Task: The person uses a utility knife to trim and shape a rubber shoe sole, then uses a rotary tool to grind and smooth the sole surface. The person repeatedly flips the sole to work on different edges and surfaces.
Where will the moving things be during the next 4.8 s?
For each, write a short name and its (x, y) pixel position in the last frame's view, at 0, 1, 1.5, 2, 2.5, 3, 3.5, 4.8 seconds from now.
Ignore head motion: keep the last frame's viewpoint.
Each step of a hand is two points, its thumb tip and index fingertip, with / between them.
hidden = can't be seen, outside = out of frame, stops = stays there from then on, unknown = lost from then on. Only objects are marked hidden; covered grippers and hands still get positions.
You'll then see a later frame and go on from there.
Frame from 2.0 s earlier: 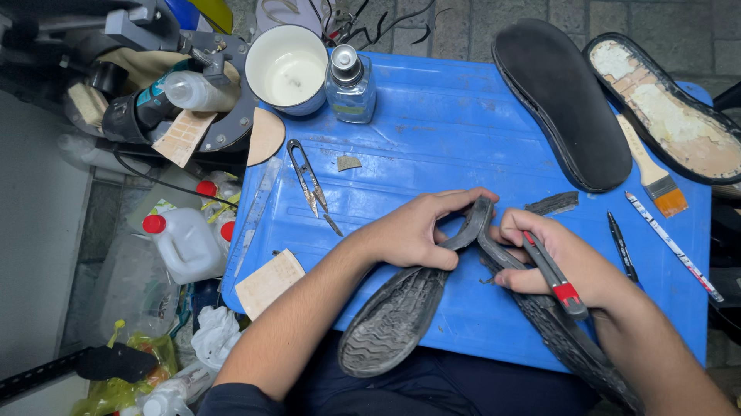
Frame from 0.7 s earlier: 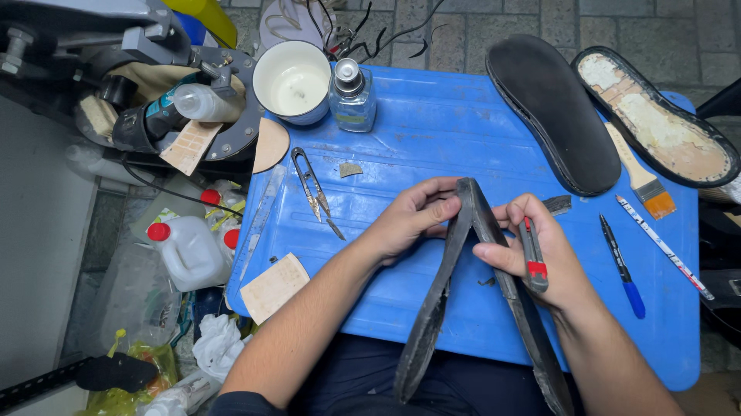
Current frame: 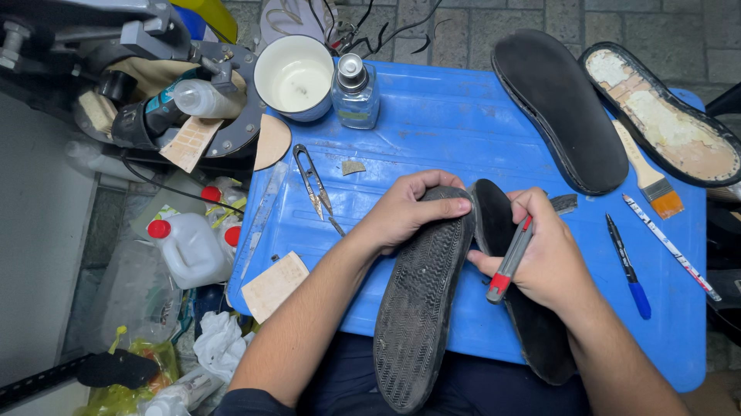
grey treaded rubber outsole: (421, 295) (431, 291) (414, 298) (413, 302) (393, 303) (401, 318) (440, 230) (407, 263)
smooth black sole layer: (527, 300) (534, 312) (513, 327) (489, 319) (444, 313) (438, 318) (389, 320) (486, 282)
grey and red utility knife: (511, 259) (524, 260) (479, 259) (507, 255) (528, 255) (516, 257) (514, 290) (662, 297)
left hand: (462, 204)/(465, 196) (463, 208)/(454, 194) (480, 193)/(467, 209) (434, 159)/(454, 206) (420, 156)/(446, 204) (432, 159)/(442, 206) (439, 161)/(446, 206) (448, 129)/(442, 149)
right hand: (471, 257)/(515, 222) (478, 263)/(517, 220) (460, 256)/(465, 208) (469, 257)/(488, 211) (475, 247)/(489, 214) (460, 236)/(486, 220) (464, 239)/(500, 245) (606, 219)/(605, 231)

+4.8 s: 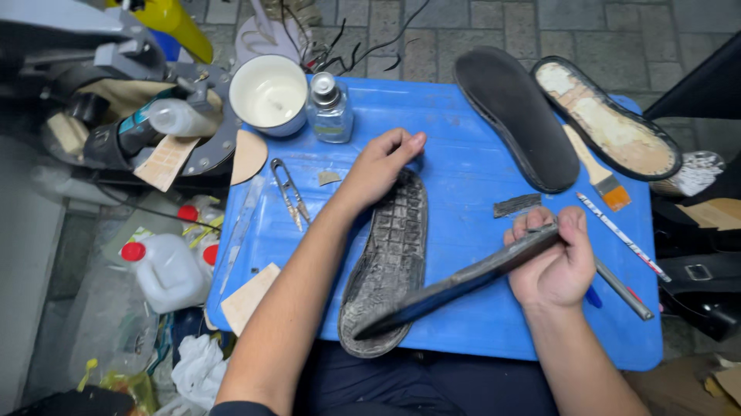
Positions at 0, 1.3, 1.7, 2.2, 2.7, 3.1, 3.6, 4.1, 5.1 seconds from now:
grey treaded rubber outsole: (389, 261) (428, 205) (428, 205) (428, 205) (381, 225) (365, 240) (383, 248) (383, 245) (385, 237)
smooth black sole layer: (463, 281) (474, 286) (476, 294) (514, 287) (503, 273) (450, 286) (475, 310) (470, 315) (470, 308)
grey and red utility knife: (616, 287) (565, 238) (578, 245) (627, 237) (613, 232) (509, 230) (470, 248) (452, 254) (434, 246)
left hand: (425, 139)/(420, 158) (510, 231)/(502, 218) (522, 278)/(522, 219) (430, 192)/(425, 173) (371, 228)/(367, 206) (379, 231)/(375, 212) (392, 241)/(380, 223) (400, 227)/(381, 218) (402, 203)/(383, 199)
right hand: (566, 219)/(566, 230) (518, 180)/(509, 187) (548, 177)/(536, 185) (593, 180)/(576, 194) (565, 184)/(576, 185) (470, 202)/(496, 193) (432, 244)/(456, 218) (421, 244)/(444, 227) (400, 267)/(434, 221)

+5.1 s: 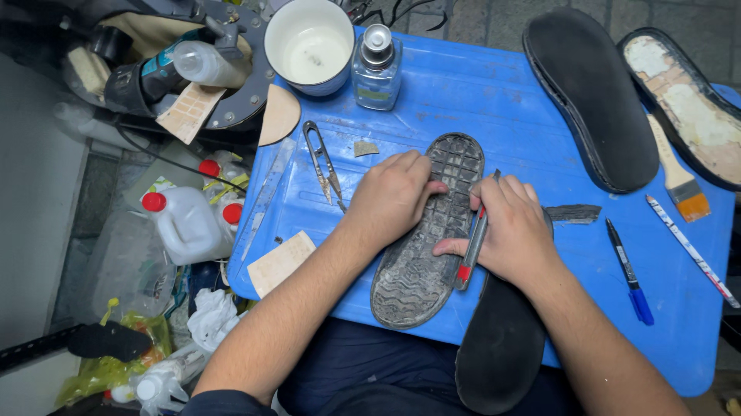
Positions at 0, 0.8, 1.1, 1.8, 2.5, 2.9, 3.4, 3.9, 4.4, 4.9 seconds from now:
grey treaded rubber outsole: (431, 231) (447, 238) (428, 252) (440, 289) (460, 224) (465, 220) (470, 244) (468, 263) (453, 267) (449, 268)
smooth black sole layer: (509, 310) (520, 324) (515, 305) (517, 109) (527, 112) stops
grey and red utility knife: (475, 237) (568, 343) (599, 313) (559, 158) (585, 254) (558, 253) (548, 260) (543, 263) (535, 270) (534, 279)
left hand: (442, 186)/(421, 180) (426, 202)/(419, 162) (409, 216)/(407, 178) (447, 239)/(476, 236) (473, 221)/(468, 208) (471, 215)/(466, 202) (475, 216)/(468, 203) (469, 225)/(463, 214) (463, 224)/(460, 209) (463, 225)/(461, 208)
right hand: (434, 257)/(477, 209) (550, 309)/(541, 298) (574, 321)/(571, 268) (527, 148)/(587, 142) (534, 233)/(530, 213) (514, 234)/(518, 217) (506, 236)/(513, 224) (498, 244)/(505, 230) (493, 248)/(498, 239) (495, 254)/(503, 250)

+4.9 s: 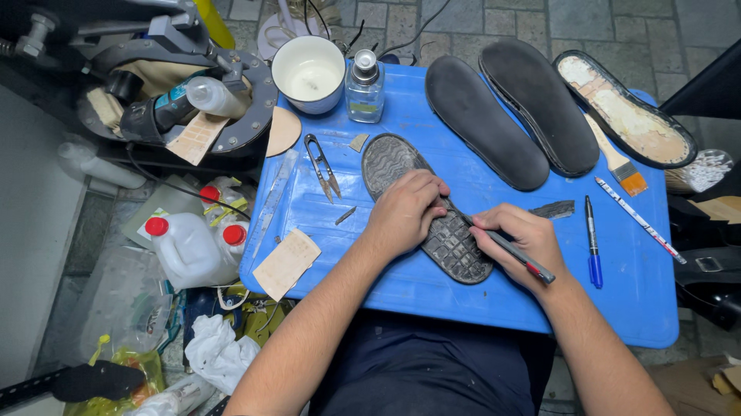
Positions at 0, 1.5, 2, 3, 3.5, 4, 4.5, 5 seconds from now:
grey and red utility knife: (509, 248) (505, 249) (509, 264) (511, 257) (514, 254) (511, 260) (534, 258) (515, 251)
left hand: (445, 210)/(443, 195) (446, 215)/(440, 203) (446, 214)/(445, 199) (447, 215)/(446, 199) (448, 216)/(448, 201) (447, 216)/(451, 198) (449, 221)/(453, 202) (449, 224)/(438, 213)
right hand: (475, 232)/(481, 227) (471, 234)/(478, 228) (475, 242)/(483, 237) (474, 238)/(481, 232) (477, 235)/(481, 229) (477, 243)/(484, 238) (491, 241)/(499, 241) (479, 238)/(488, 233)

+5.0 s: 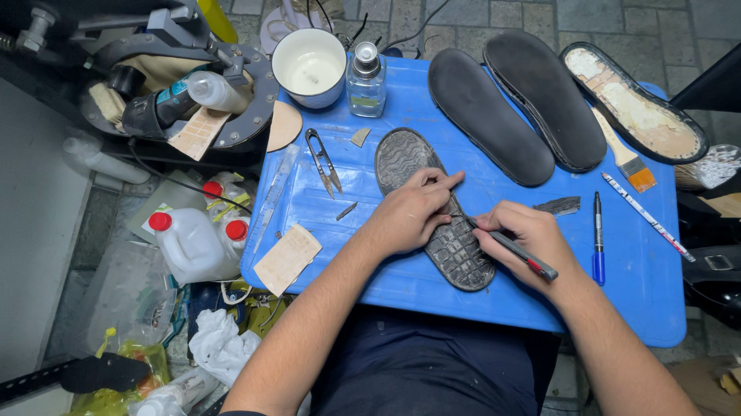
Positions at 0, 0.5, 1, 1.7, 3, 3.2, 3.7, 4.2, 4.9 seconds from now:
grey treaded rubber outsole: (445, 223) (445, 224) (436, 199) (449, 181) (447, 179) (447, 175) (442, 178) (453, 177) (430, 182)
grey and red utility knife: (516, 250) (535, 237) (533, 227) (534, 186) (542, 209) (562, 205) (521, 215) (535, 207) (594, 175)
left hand: (450, 222)/(438, 211) (450, 218)/(438, 210) (457, 217)/(450, 205) (465, 191)/(458, 182) (462, 182)/(460, 174) (467, 180)/(463, 170) (485, 195)/(464, 194) (473, 176)/(451, 185) (321, 175)/(308, 164)
right hand: (479, 236)/(489, 231) (490, 235)/(497, 235) (490, 219)/(492, 211) (493, 187)/(494, 178) (498, 202)/(503, 202) (516, 188)/(513, 182) (484, 210)/(506, 200) (499, 200)/(510, 189) (592, 163)/(592, 164)

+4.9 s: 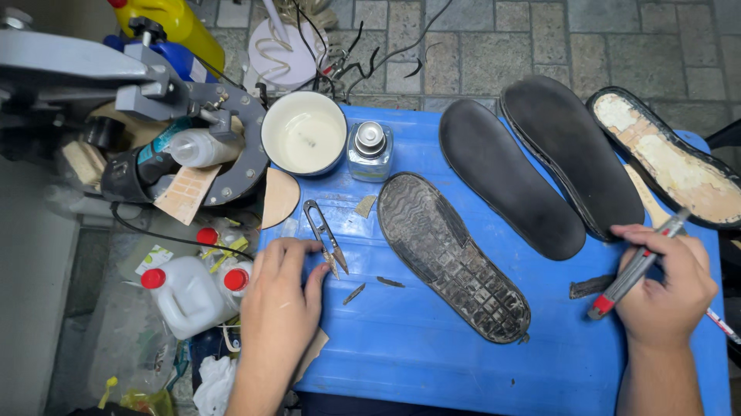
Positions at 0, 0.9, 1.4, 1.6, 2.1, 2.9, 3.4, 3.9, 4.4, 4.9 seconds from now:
grey treaded rubber outsole: (449, 257) (449, 257) (449, 257) (449, 257) (449, 257) (432, 278) (434, 280) (446, 278) (448, 283) (448, 286)
grey and red utility knife: (637, 266) hidden hidden hidden hidden (628, 282) stops
teal and black rotary tool: (141, 164) (191, 156) (169, 155) (182, 145) (181, 155) (202, 316) (548, 327) (541, 333) (534, 331) (560, 339)
left hand: (328, 267)/(313, 251) (197, 184)/(154, 184) (133, 167)/(119, 189) (125, 161)/(115, 167) (185, 179)/(151, 167) (198, 398)/(190, 361) (458, 367)/(447, 347) (459, 266)/(462, 248) (462, 272)/(460, 262) (460, 273)/(453, 263)
right hand: (633, 242)/(633, 246) (530, 227)/(529, 215) (502, 249)/(501, 233) (495, 252)/(495, 235) (486, 265)/(485, 243) (444, 346)/(438, 312) (557, 293)/(527, 252) (534, 298)/(520, 272) (522, 298)/(511, 268) (523, 308)/(553, 275)

